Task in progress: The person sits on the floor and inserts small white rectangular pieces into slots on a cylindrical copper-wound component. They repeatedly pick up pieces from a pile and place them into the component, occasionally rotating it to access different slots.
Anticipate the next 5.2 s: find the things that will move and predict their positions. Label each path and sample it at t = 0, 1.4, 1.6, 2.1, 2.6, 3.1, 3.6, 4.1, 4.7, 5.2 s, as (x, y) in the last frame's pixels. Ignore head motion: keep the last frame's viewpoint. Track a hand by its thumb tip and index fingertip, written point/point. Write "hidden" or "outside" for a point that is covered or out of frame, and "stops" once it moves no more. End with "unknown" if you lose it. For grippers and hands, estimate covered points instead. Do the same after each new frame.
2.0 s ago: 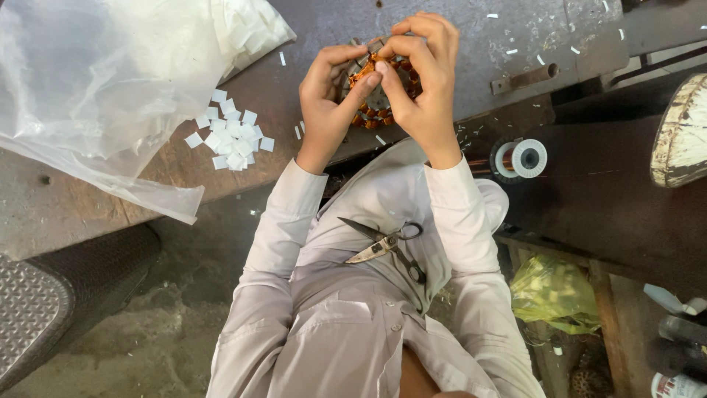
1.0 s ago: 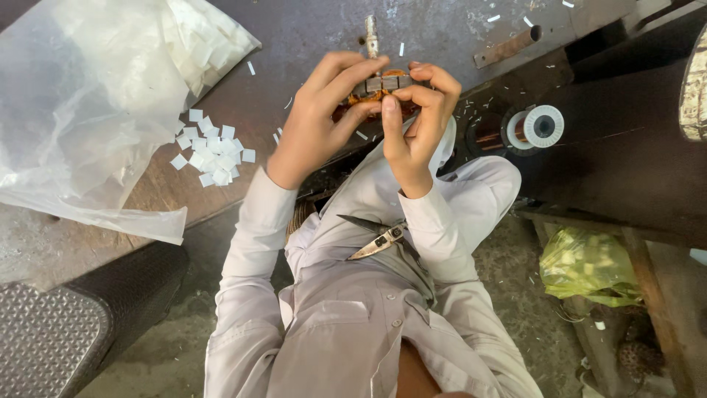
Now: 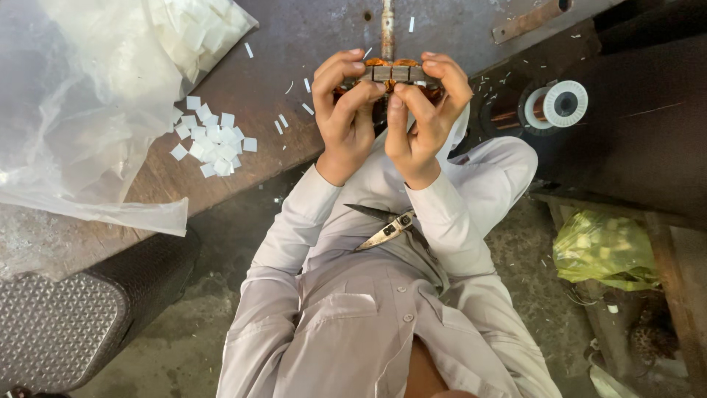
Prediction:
copper-wound stator with shaft: (391, 75) (402, 72) (406, 70) (410, 72) (410, 74) (417, 71) (415, 69) (414, 76) stops
small white insulation piece: (250, 145) (389, 111) (430, 91) (508, 67) (433, 79) (425, 79) (437, 71) (440, 74) (437, 81) (437, 80)
left hand: (381, 87)/(375, 86) (391, 86)/(386, 72) (392, 80)/(389, 73) (389, 80)/(388, 73) (398, 83)/(396, 77) (407, 86)/(407, 76) (412, 85)/(421, 70) (428, 94)/(409, 47) (431, 91)/(423, 54) (429, 91)/(427, 51)
right hand: (395, 96)/(401, 90) (381, 121)/(397, 95) (420, 98)/(430, 78) (497, 66)/(513, 56) (440, 84)/(444, 78) (439, 90)/(435, 85) (451, 81)/(446, 76) (458, 75)/(455, 70) (447, 81)/(454, 85) (443, 84)/(444, 88)

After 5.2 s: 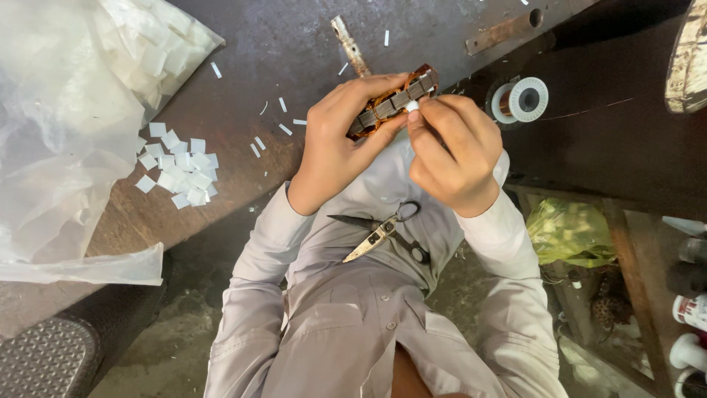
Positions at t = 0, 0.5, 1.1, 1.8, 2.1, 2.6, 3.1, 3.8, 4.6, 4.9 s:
copper-wound stator with shaft: (391, 104) (392, 109) (398, 114) (404, 135) (405, 136) (406, 121) (417, 107) (402, 111) (409, 103) (400, 100)
small white insulation piece: (412, 106) (412, 112) (416, 120) (418, 163) (419, 171) (424, 143) (431, 111) (423, 71) (421, 57) (417, 56)
left hand: (405, 118)/(400, 78) (406, 129)/(400, 84) (421, 144)/(411, 102) (425, 172)/(404, 137) (429, 184)/(410, 140) (443, 171)/(418, 130) (423, 124)/(423, 79) (416, 82)/(411, 44) (407, 72)/(403, 59) (405, 69)/(397, 57)
right hand: (419, 111)/(421, 117) (426, 123)/(418, 122) (424, 123)/(424, 133) (408, 191)/(419, 119) (413, 198)/(422, 128) (438, 190)/(432, 124) (444, 110)/(447, 102) (441, 90)/(452, 79) (436, 82)/(442, 62) (428, 82)/(438, 63)

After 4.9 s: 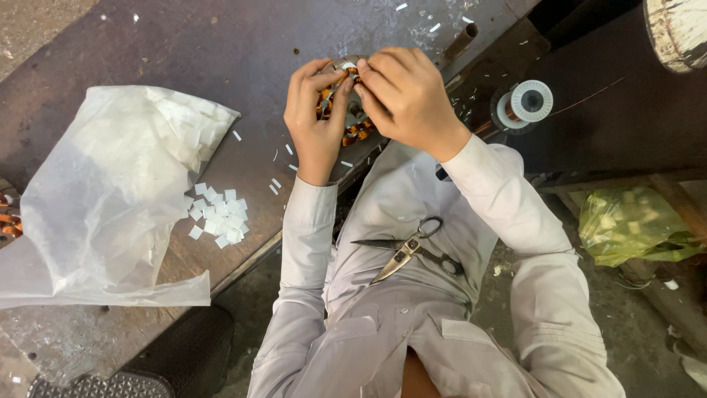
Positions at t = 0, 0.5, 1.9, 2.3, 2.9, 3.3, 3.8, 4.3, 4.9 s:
copper-wound stator with shaft: (349, 104) (352, 105) (346, 109) (352, 118) (354, 115) (360, 119) (363, 113) stops
small white insulation piece: hidden hidden (383, 79) (386, 80) (390, 56) (387, 58) (374, 140) (378, 148) (392, 123)
left hand: (348, 80)/(336, 73) (344, 86)/(333, 74) (339, 102)/(318, 75) (364, 161)/(346, 110) (356, 127)/(340, 118) (356, 126)/(353, 121) (352, 127)/(342, 123) (353, 128)/(347, 126) (360, 127)/(354, 121)
right hand: (365, 83)/(365, 66) (360, 77)/(357, 63) (387, 82)/(386, 77) (393, 89)/(393, 81) (395, 63)/(396, 66) (397, 62)/(395, 67) (379, 144)/(384, 136) (382, 148)/(383, 135) (391, 121)/(403, 129)

